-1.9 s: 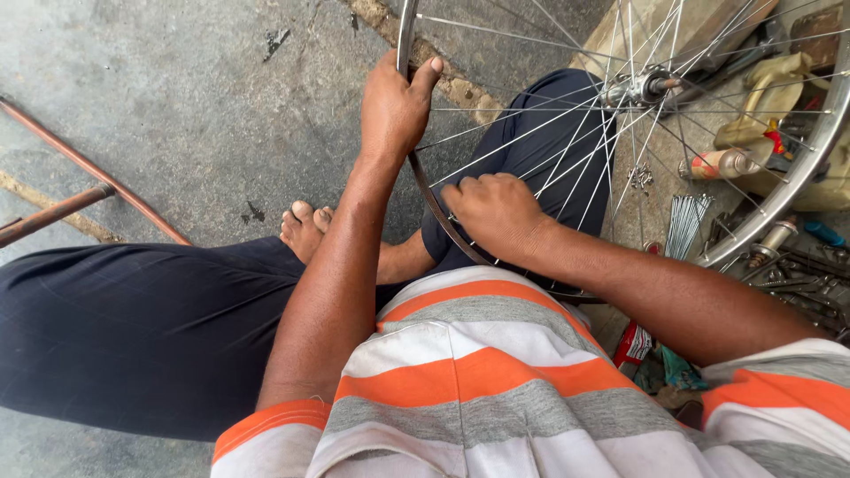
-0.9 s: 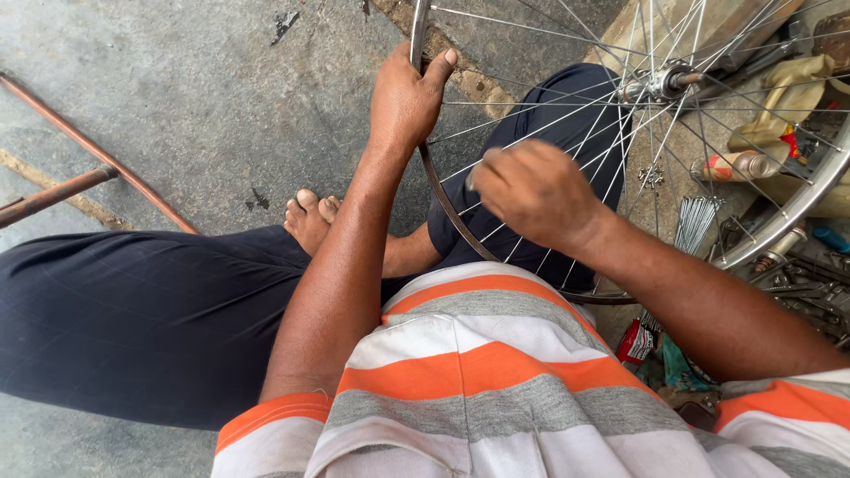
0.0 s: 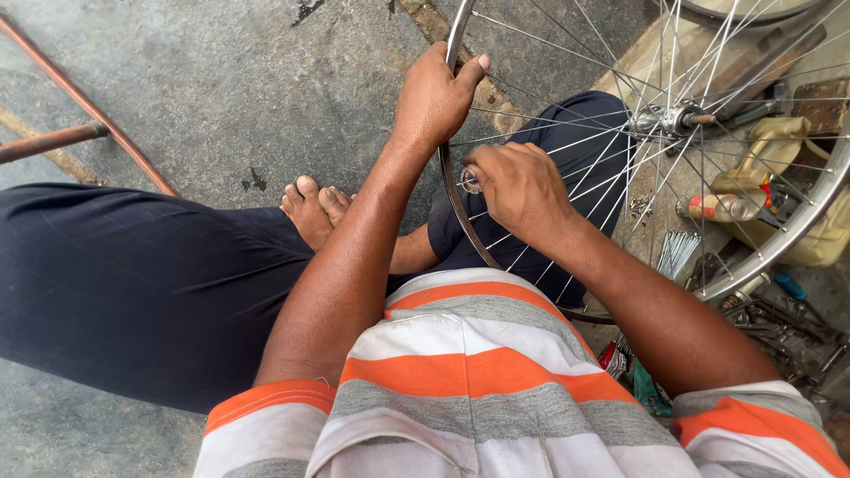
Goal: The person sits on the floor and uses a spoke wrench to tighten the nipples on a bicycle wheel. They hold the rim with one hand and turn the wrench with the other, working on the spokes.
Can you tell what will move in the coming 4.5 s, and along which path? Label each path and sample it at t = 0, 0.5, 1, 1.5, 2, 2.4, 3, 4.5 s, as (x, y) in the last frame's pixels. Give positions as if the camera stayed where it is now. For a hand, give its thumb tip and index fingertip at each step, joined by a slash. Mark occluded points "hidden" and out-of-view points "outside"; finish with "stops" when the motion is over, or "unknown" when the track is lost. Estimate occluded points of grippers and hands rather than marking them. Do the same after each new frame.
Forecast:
right hand: (475, 170)/(475, 165) (483, 185)/(475, 163) (475, 200)/(474, 164) (481, 212)/(483, 181) (481, 209)/(488, 183) (478, 200)/(476, 163) (478, 209)/(481, 179) (478, 196)/(475, 177)

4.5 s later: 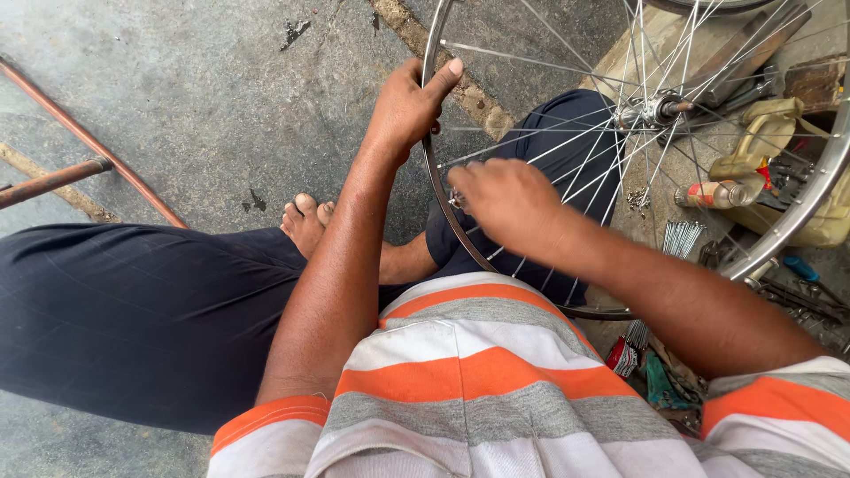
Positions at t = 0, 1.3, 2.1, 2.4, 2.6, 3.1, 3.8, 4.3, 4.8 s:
round metal spoke wrench: (457, 199) (458, 202) (463, 212) (454, 216) (462, 217) stops
right hand: (468, 202)/(462, 184) (467, 226)/(462, 189) (469, 229)/(470, 202) (460, 213)/(465, 208) (467, 236)/(453, 205) (460, 213)/(469, 213) (465, 212)/(466, 204) (457, 212)/(466, 214) (468, 224)/(469, 195)

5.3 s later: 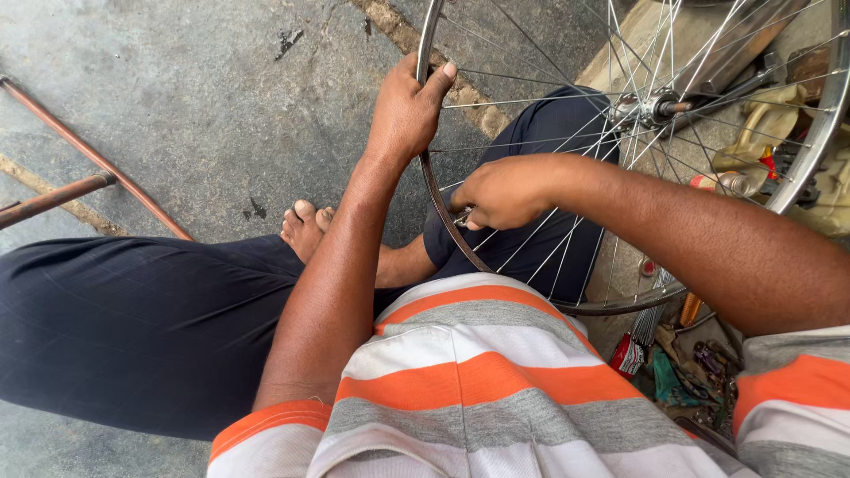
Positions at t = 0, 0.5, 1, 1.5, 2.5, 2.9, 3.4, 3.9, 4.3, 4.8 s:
right hand: (470, 236)/(458, 219) (463, 223)/(461, 207) (464, 218)/(466, 208) (460, 211)/(461, 197) (470, 235)/(458, 203) (459, 210)/(468, 209) (473, 221)/(475, 197) (472, 241)/(457, 211) (460, 215)/(471, 215) (474, 220)/(474, 196)

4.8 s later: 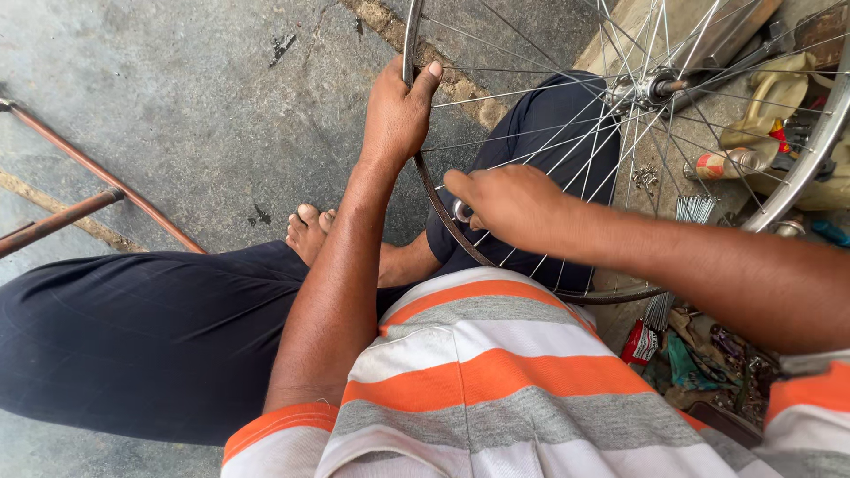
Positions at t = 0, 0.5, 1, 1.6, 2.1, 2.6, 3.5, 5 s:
round metal spoke wrench: (461, 210) (464, 212) (471, 207) (480, 199) (450, 202) stops
right hand: (472, 216)/(470, 191) (469, 240)/(455, 216) (457, 215)/(466, 211) (484, 198)/(487, 191) (446, 194)/(448, 187) (456, 225)/(454, 194) (457, 224)/(452, 196) (459, 217)/(459, 197)

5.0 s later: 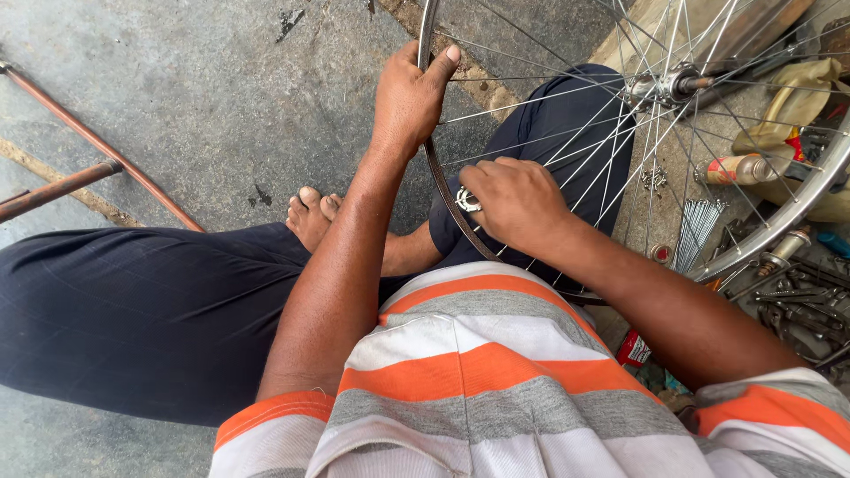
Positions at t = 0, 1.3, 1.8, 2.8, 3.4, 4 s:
left hand: (458, 52)/(441, 78) (444, 40)/(432, 64) (451, 54)/(435, 75) (463, 56)/(441, 71) (442, 37)/(441, 74) (437, 34)/(437, 71)
right hand: (474, 209)/(475, 189) (481, 223)/(482, 214) (500, 188)/(503, 182) (480, 225)/(479, 188) (477, 212)/(455, 171) (473, 223)/(469, 201)

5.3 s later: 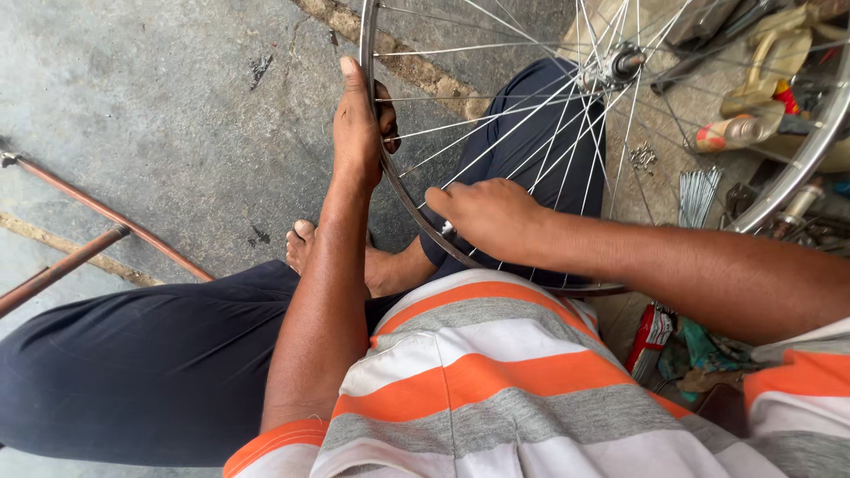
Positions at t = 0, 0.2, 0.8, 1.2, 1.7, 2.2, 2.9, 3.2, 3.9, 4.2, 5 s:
spoked bicycle wheel: (611, 69) (614, 77) (607, 84) (596, 81) (608, 78) (604, 74) (597, 75) stops
round metal spoke wrench: (449, 228) (447, 231) (442, 239) (437, 241) (453, 237) (453, 236) (454, 234) (454, 233) (453, 220) (457, 167) (170, 223)
left hand: (342, 68)/(384, 101) (343, 68)/(383, 106) (312, 77)/(381, 109) (318, 79)/(386, 100) (370, 76)/(384, 101) (381, 73)/(387, 89) (380, 76)/(381, 71) (385, 73)/(386, 77) (386, 75)/(384, 77) (384, 77)/(383, 76) (380, 67)/(392, 88)
right hand: (453, 227)/(451, 209) (453, 227)/(456, 220) (461, 239)/(454, 226) (450, 243)/(447, 228) (468, 254)/(462, 233) (445, 236)/(458, 236) (452, 233)/(458, 225) (472, 252)/(460, 233) (458, 238)/(461, 219) (466, 180)/(454, 171) (431, 225)/(433, 220)

